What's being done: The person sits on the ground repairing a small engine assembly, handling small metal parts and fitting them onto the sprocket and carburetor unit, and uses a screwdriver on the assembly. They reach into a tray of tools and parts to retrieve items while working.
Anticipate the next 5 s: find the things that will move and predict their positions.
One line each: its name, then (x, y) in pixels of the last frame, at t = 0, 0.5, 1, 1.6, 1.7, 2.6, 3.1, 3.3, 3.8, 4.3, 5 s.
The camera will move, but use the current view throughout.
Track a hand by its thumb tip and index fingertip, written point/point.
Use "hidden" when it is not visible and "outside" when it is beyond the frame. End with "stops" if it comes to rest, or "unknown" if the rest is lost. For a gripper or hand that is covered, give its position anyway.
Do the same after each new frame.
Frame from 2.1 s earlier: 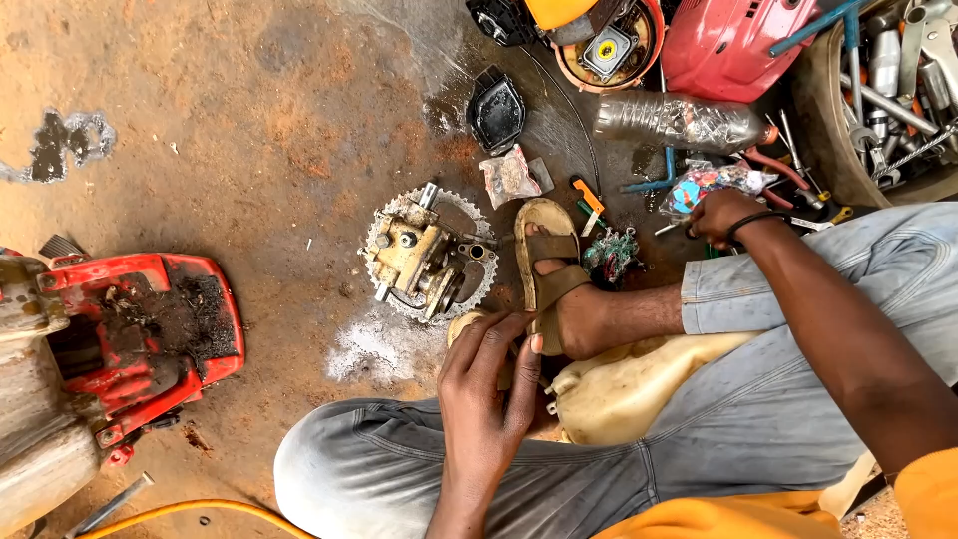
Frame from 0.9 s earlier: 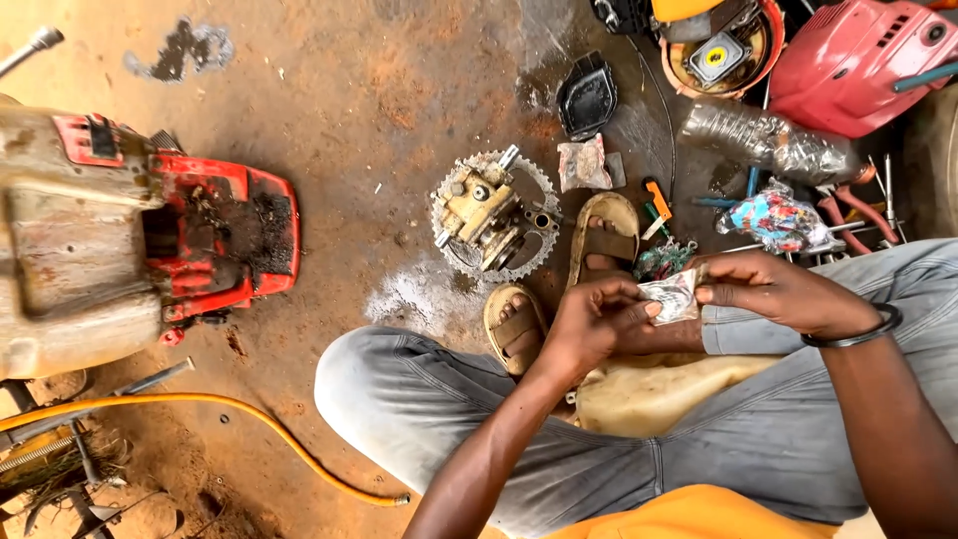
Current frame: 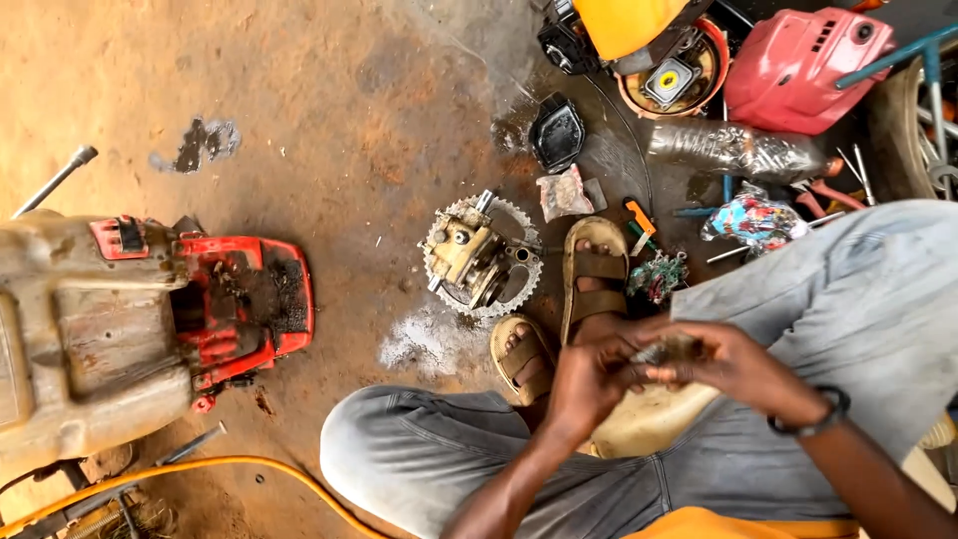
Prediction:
small clear plastic parts packet: (660, 353) (738, 331) (802, 313) (652, 260) (644, 264) (693, 274) (576, 209) (580, 212) (581, 228) (579, 216) (602, 172)
green tangled cleaning rag: (657, 275) (657, 275) (657, 275) (657, 275) (657, 275) (657, 275) (657, 275) (657, 275) (657, 275) (657, 275) (631, 259)
left hand: (647, 369)/(645, 356) (544, 328)/(521, 290) (452, 312)/(472, 306) (620, 257)/(622, 250) (626, 263)/(624, 250) (653, 276)/(649, 266) (593, 234)/(580, 202) (592, 236)/(564, 202) (593, 240)/(563, 227) (591, 240)/(578, 236) (576, 251)/(576, 242)
right hand: (661, 374)/(639, 345) outside (775, 321)/(774, 300) (652, 272)/(654, 254) (651, 266)/(650, 253) (684, 214)/(679, 205) (635, 207)/(624, 183) (604, 222)/(595, 209) (603, 233)/(602, 226) (595, 233)/(596, 219) (651, 292)/(653, 266)

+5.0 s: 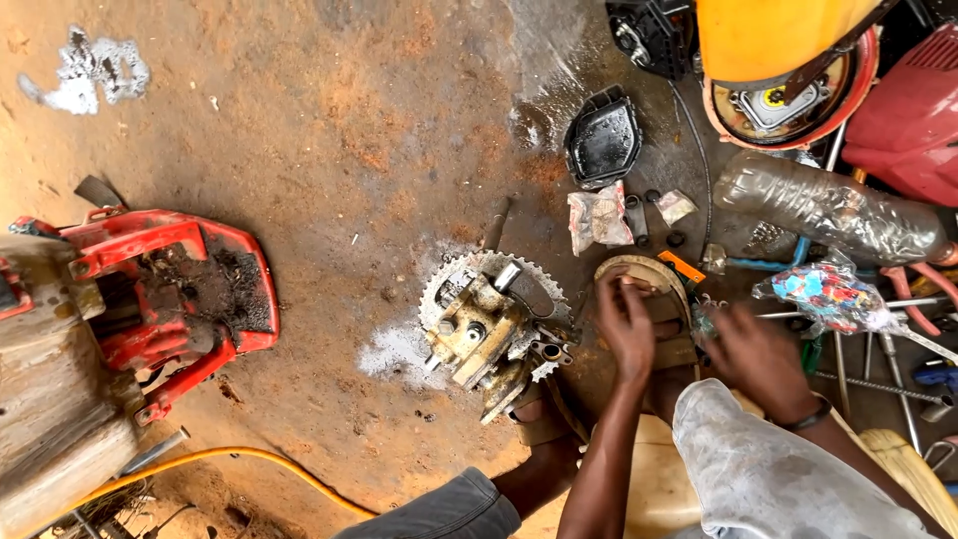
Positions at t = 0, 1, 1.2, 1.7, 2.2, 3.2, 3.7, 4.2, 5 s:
green tangled cleaning rag: (707, 319) (785, 325) (785, 325) (785, 325) (731, 341) hidden hidden hidden hidden
small cylindrical metal valve: hidden hidden hidden hidden hidden hidden outside (543, 470) (591, 374)
left hand: (629, 281)/(630, 267) (681, 289)/(687, 278) (679, 293)/(688, 286) (658, 299)/(672, 293) (664, 315)/(669, 309) (479, 277)/(490, 262) outside/(541, 531) (560, 480)/(535, 439) (590, 386)/(584, 360)
right hand: (708, 333)/(715, 302) (817, 247)/(830, 239) (892, 137)/(914, 121) (717, 304)/(728, 295) (719, 344)/(738, 343) unknown

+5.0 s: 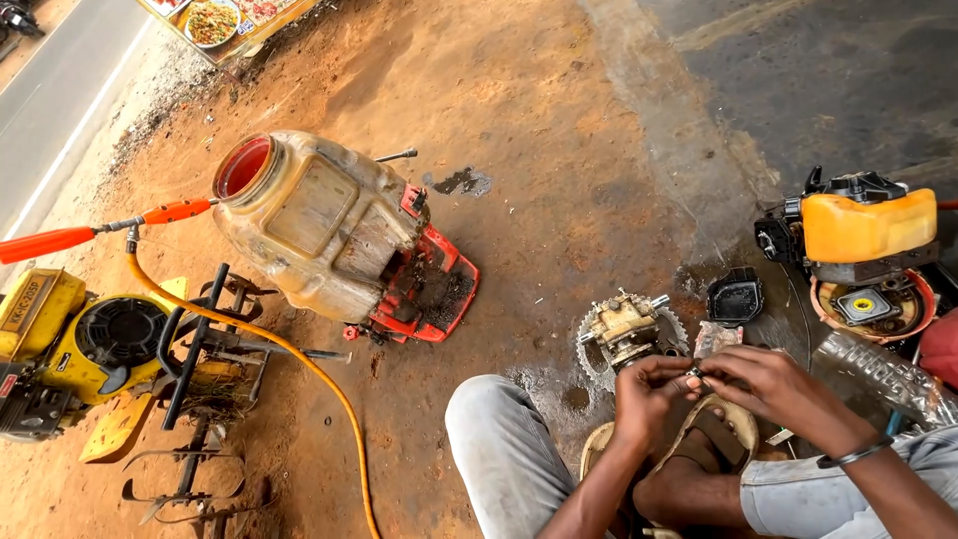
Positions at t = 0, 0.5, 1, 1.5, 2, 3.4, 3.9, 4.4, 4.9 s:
green tangled cleaning rag: hidden hidden hidden hidden hidden (810, 500) (720, 340) (704, 404) (696, 394)
small cylindrical metal valve: (695, 371) (697, 373) (690, 369) (715, 375) (724, 371) (716, 367) hidden hidden hidden
left hand: (690, 381)/(693, 361) (694, 387)/(695, 367) (690, 370)/(694, 358) (711, 377)/(711, 366) (721, 376)/(720, 362) (702, 357)/(721, 373) (699, 364)/(718, 373) (694, 362)/(692, 399) (687, 371)/(695, 400)
right hand: (709, 393)/(700, 361) (711, 394)/(703, 371) (812, 417)/(826, 407) (729, 382)/(721, 365) (776, 363)/(762, 359) (795, 478)/(803, 476) (732, 395)/(735, 390) (710, 398)/(711, 383) (712, 400)/(711, 382)

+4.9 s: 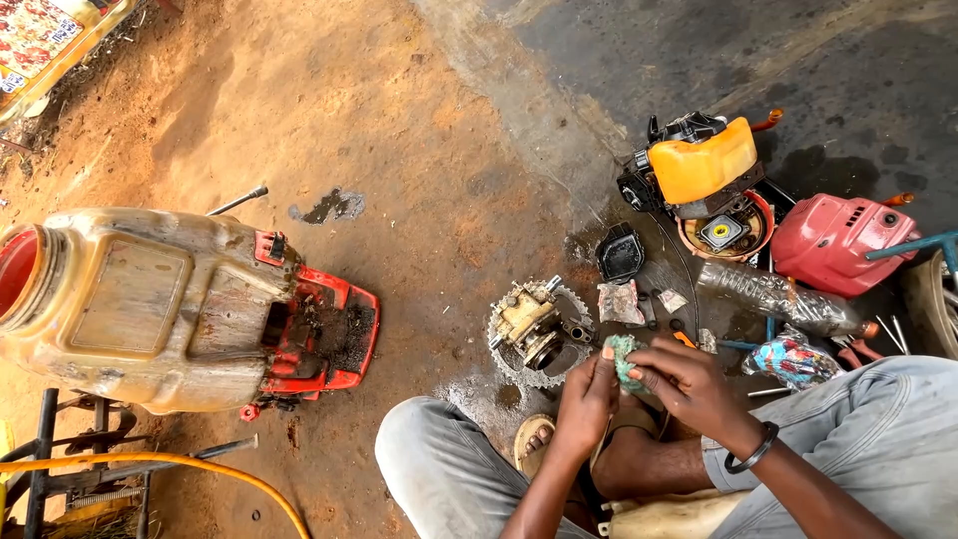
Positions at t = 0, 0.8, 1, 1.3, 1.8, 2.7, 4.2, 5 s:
green tangled cleaning rag: (624, 364) (682, 393) (649, 387) (654, 384) (671, 380) (675, 389) (718, 348) (718, 348)
small cylindrical metal valve: hidden (621, 369) (634, 378) (629, 384) (626, 377) (617, 368) (655, 366) (646, 367)
left hand: (606, 356)/(622, 380) (630, 382)/(617, 363) (634, 385)/(632, 365) (627, 391)/(625, 375) (629, 386)/(623, 367) (619, 378)/(617, 356) (653, 378)/(645, 357) (642, 380)/(635, 350)
right hand: (637, 376)/(631, 359) (702, 355)/(699, 349) (651, 384)/(661, 371) (656, 372)/(670, 367) (668, 358)/(682, 352) (675, 356)/(690, 351) (662, 355)/(651, 347) (671, 365)/(660, 361)

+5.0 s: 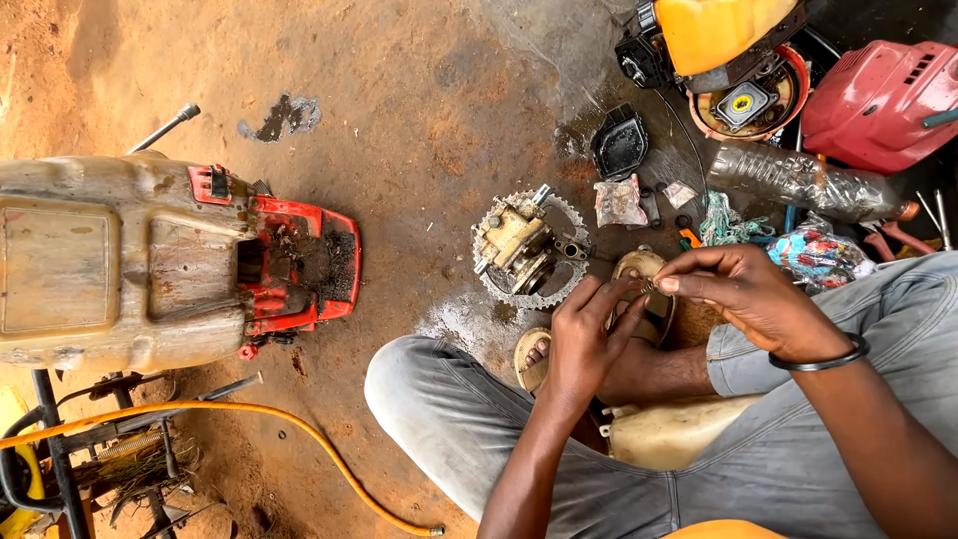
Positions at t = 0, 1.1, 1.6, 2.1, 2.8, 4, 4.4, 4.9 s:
small cylindrical metal valve: (647, 290) (634, 293) hidden hidden (632, 263) hidden hidden hidden
left hand: (641, 306)/(633, 273) (635, 310)/(625, 280) (637, 313)/(637, 291) (618, 287)/(619, 260) (633, 286)/(617, 271) (624, 279)/(627, 266) (648, 276)/(652, 267) (646, 267)/(650, 263)
right hand: (674, 283)/(661, 278) (750, 241)/(712, 222) (663, 304)/(654, 296) (676, 262)/(667, 245) (658, 260)/(657, 244) (680, 247)/(654, 225) (668, 211)/(646, 189) (668, 213)/(637, 213)

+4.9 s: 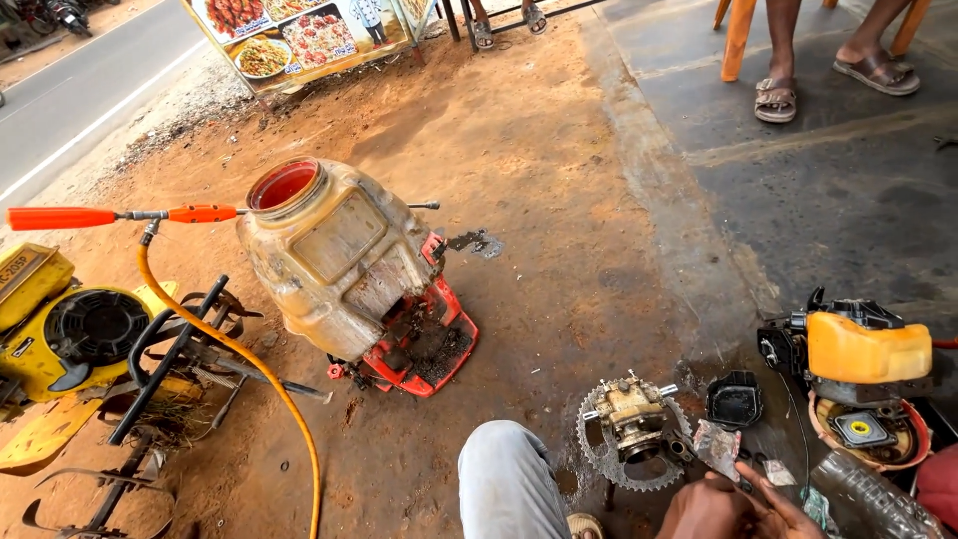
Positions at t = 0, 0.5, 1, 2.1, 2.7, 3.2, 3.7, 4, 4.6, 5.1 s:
small cylindrical metal valve: hidden hidden (738, 491) (763, 495) (764, 495) (769, 498) (750, 484) (766, 499) (777, 513) (780, 511)
tiny metal valve disc: hidden hidden hidden hidden hidden hidden (860, 480) (792, 504) (785, 509) (828, 494)
left hand: (740, 510)/(744, 509) (730, 517)/(738, 507) (725, 499)/(734, 490) (745, 495)/(751, 478) (757, 495)/(758, 479) (762, 496)/(762, 480) (754, 492)/(755, 472) (764, 508)/(768, 481) (777, 523)/(780, 497) (774, 511)/(778, 498)
right hand: (768, 482)/(735, 466) (766, 489)/(738, 472) (758, 511)/(762, 477) outside/(845, 538) (840, 534)/(840, 526) outside (858, 494)/(862, 492) (809, 515)/(801, 498) (791, 521)/(796, 511) (829, 501)/(831, 447)

